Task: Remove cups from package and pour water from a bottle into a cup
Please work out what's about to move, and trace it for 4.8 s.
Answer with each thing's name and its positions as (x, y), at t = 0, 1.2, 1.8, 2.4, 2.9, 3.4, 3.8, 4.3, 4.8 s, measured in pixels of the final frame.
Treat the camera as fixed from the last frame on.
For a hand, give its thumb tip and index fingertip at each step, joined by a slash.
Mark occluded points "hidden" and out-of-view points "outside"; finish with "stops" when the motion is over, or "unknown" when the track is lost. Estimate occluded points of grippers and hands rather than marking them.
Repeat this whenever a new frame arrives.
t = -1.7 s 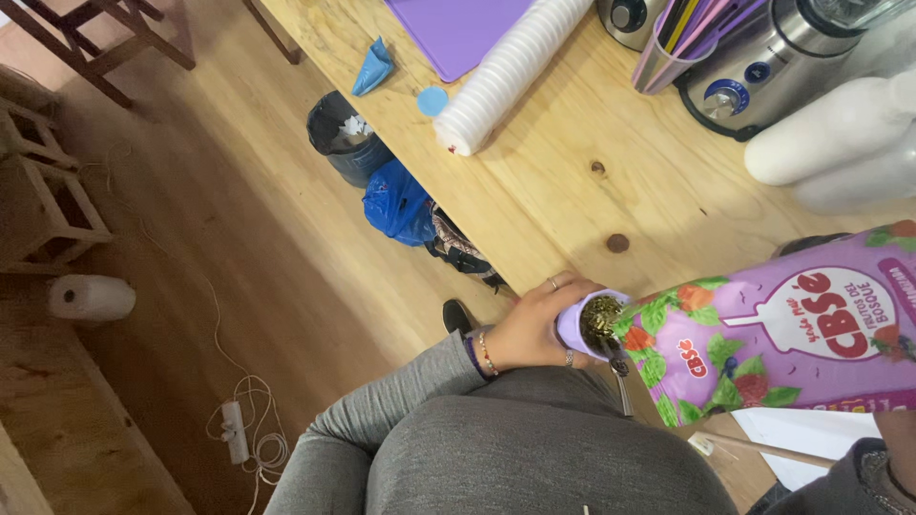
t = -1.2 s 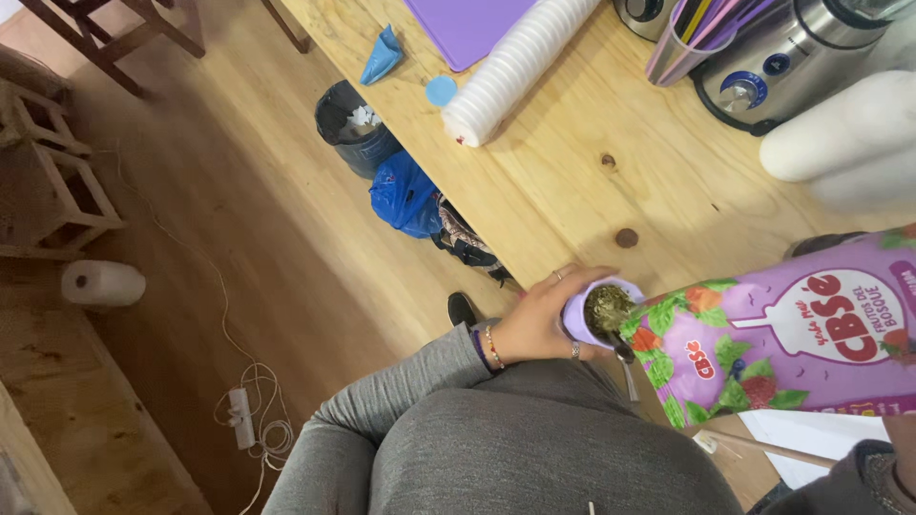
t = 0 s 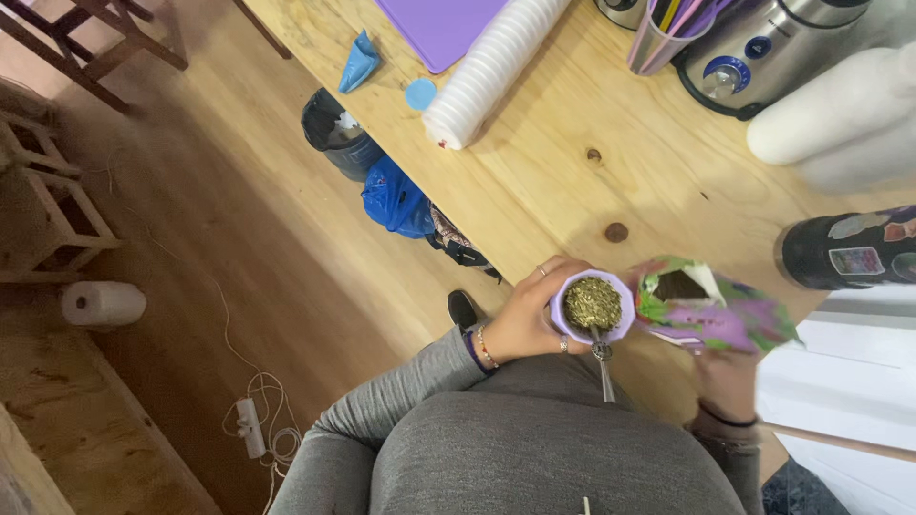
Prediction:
purple yerba mate bag: (711, 308) (779, 181) stops
lilac mate cup with metal straw: (591, 308) (583, 293) (577, 290) (569, 272) (559, 281) (551, 282) (565, 305) (593, 328) (594, 326)
black and steel thermos: (852, 249) (852, 249) (852, 249) (852, 249) (852, 249) (902, 259) (868, 290) (824, 413) (825, 414)
left hand: (596, 353)/(597, 281) (593, 341)/(584, 266) (583, 340)/(577, 264) (579, 318)/(556, 231) (583, 328)/(564, 260) (576, 311)/(559, 254) (580, 345)/(568, 274) (599, 373)/(597, 299) (598, 369)/(598, 298)
right hand: (686, 337)/(687, 318) (691, 294)/(662, 326) (647, 296)/(602, 325) (624, 315)/(608, 259) (799, 298)/(812, 287) (909, 248)/outside (872, 245)/(893, 262) (766, 328)/(864, 358) (805, 335)/(846, 365)

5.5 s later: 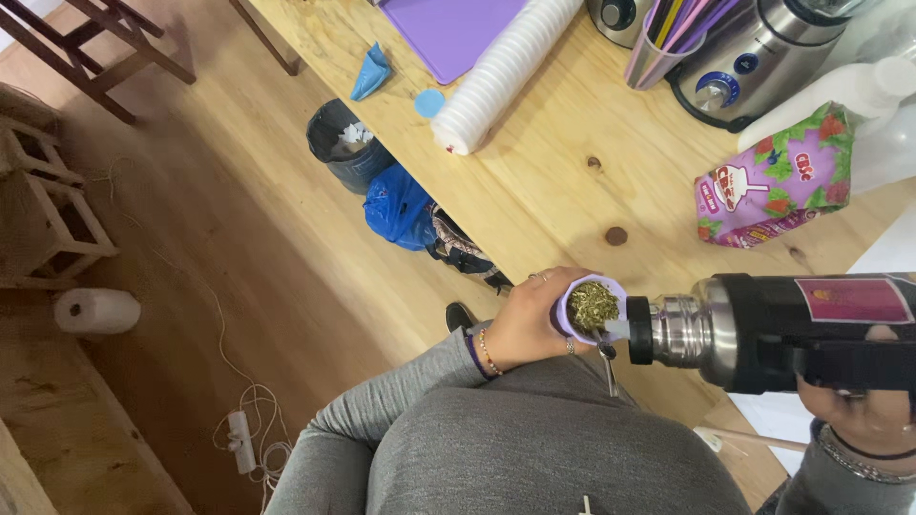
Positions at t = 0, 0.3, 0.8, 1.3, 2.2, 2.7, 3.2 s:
lilac mate cup with metal straw: (591, 310) (592, 317) (592, 316) (594, 320) (619, 308) (672, 290) (594, 258)
black and steel thermos: (787, 333) (783, 320) (787, 327) (782, 320) (799, 325) (818, 327) outside
left hand: (597, 348)/(598, 283) (601, 359)/(603, 293) (596, 354)/(598, 292) (602, 359)/(605, 293) (621, 350)/(628, 281) (664, 341)/(679, 255) (620, 297)/(597, 236)
right hand: (807, 303)/(782, 327) (807, 300)/(776, 325) (806, 322)/(781, 336) (810, 302)/(797, 332) (844, 322)/(861, 335) (743, 352)/(877, 332) (862, 259)/outside

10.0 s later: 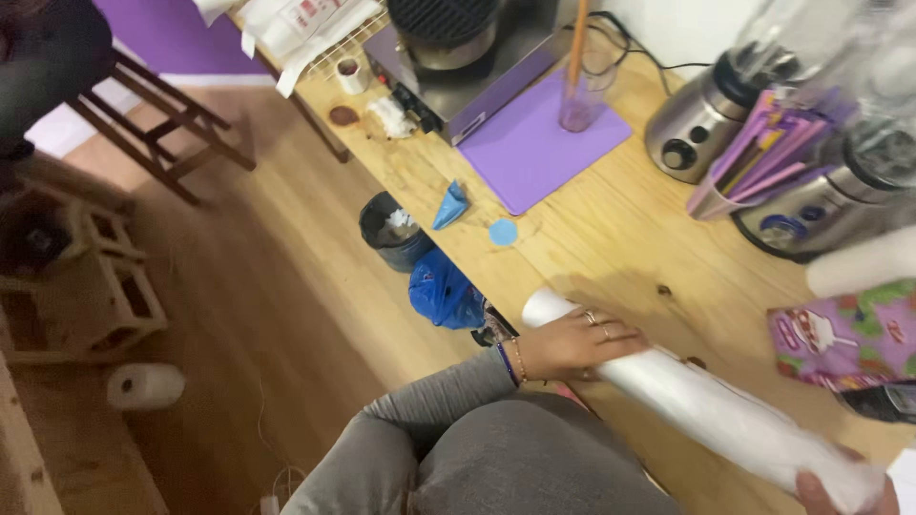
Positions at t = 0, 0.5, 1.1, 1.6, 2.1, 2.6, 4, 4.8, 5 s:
stack of white foam cups: (701, 403) (663, 357) (687, 371) (721, 377) (636, 346) (648, 347) (656, 346) (662, 350) (637, 333)
clear plastic cup sleeve: (701, 403) (663, 357) (687, 371) (721, 377) (636, 346) (648, 347) (656, 346) (662, 350) (637, 333)
left hand: (608, 383)/(645, 346) (574, 347)/(604, 311) (544, 300)/(576, 282) (609, 374)/(658, 319) (679, 389)/(719, 393) (605, 318)/(630, 313) (608, 282)/(639, 288) (552, 284)/(610, 259) (606, 292)/(630, 295)

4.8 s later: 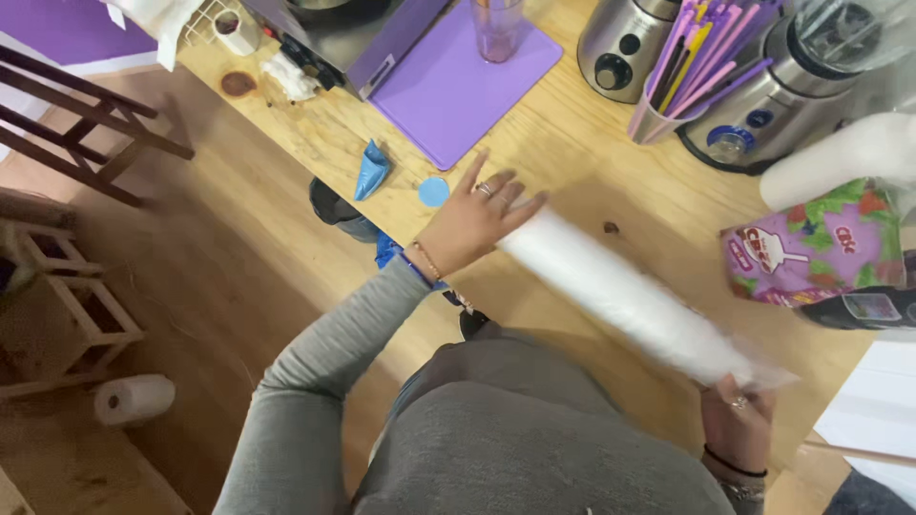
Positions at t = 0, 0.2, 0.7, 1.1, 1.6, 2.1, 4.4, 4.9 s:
stack of white foam cups: (615, 290) (588, 276) (688, 251) (534, 201) (501, 241) (518, 225) (622, 175) (636, 162)
clear plastic cup sleeve: (615, 290) (592, 276) (690, 266) (516, 234) (466, 254) (472, 238) (423, 119) (384, 157)
left hand: (496, 236)/(549, 200) (551, 237)/(575, 237) (695, 313)/(704, 216) (489, 157)/(424, 107) (330, 122)/(349, 130) (360, 101)/(403, 87) (421, 72)/(427, 71) (440, 148)/(457, 130)
right hand: (723, 380)/(742, 339) (689, 365)/(706, 328) (691, 354)/(749, 295) (561, 320)/(601, 253) (578, 331)/(610, 272) (590, 323)/(631, 285) (624, 324)/(685, 295) (619, 323)/(663, 285)

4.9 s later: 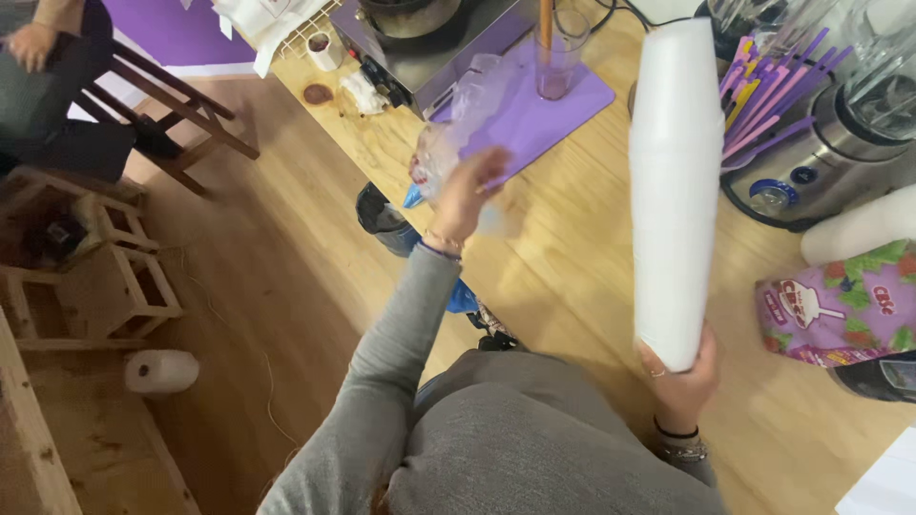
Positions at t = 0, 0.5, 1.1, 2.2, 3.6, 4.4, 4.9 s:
stack of white foam cups: (674, 197) (528, 218) (481, 333) (479, 344) (440, 353) (457, 345) (436, 356)
white foam cup: hidden hidden (589, 241) (565, 210) stops
white foam cup: hidden hidden hidden (589, 257) (615, 243) stops
white foam cup: hidden hidden hidden hidden (613, 194) (625, 232) (625, 232)
white foam cup: hidden hidden hidden hidden (516, 259) (548, 251) (641, 218)
left hand: (490, 162)/(507, 149) (554, 166)/(557, 144) (514, 299)/(544, 290) (520, 303)/(544, 292) (481, 296)/(507, 280) (494, 296)/(518, 289) (479, 307)/(499, 291)
right hand: (643, 351)/(691, 321) (510, 359)/(505, 323) (606, 251)/(608, 243) (602, 251)/(608, 239) (625, 192)/(666, 165) (562, 255)/(576, 227) (636, 233)/(693, 195)

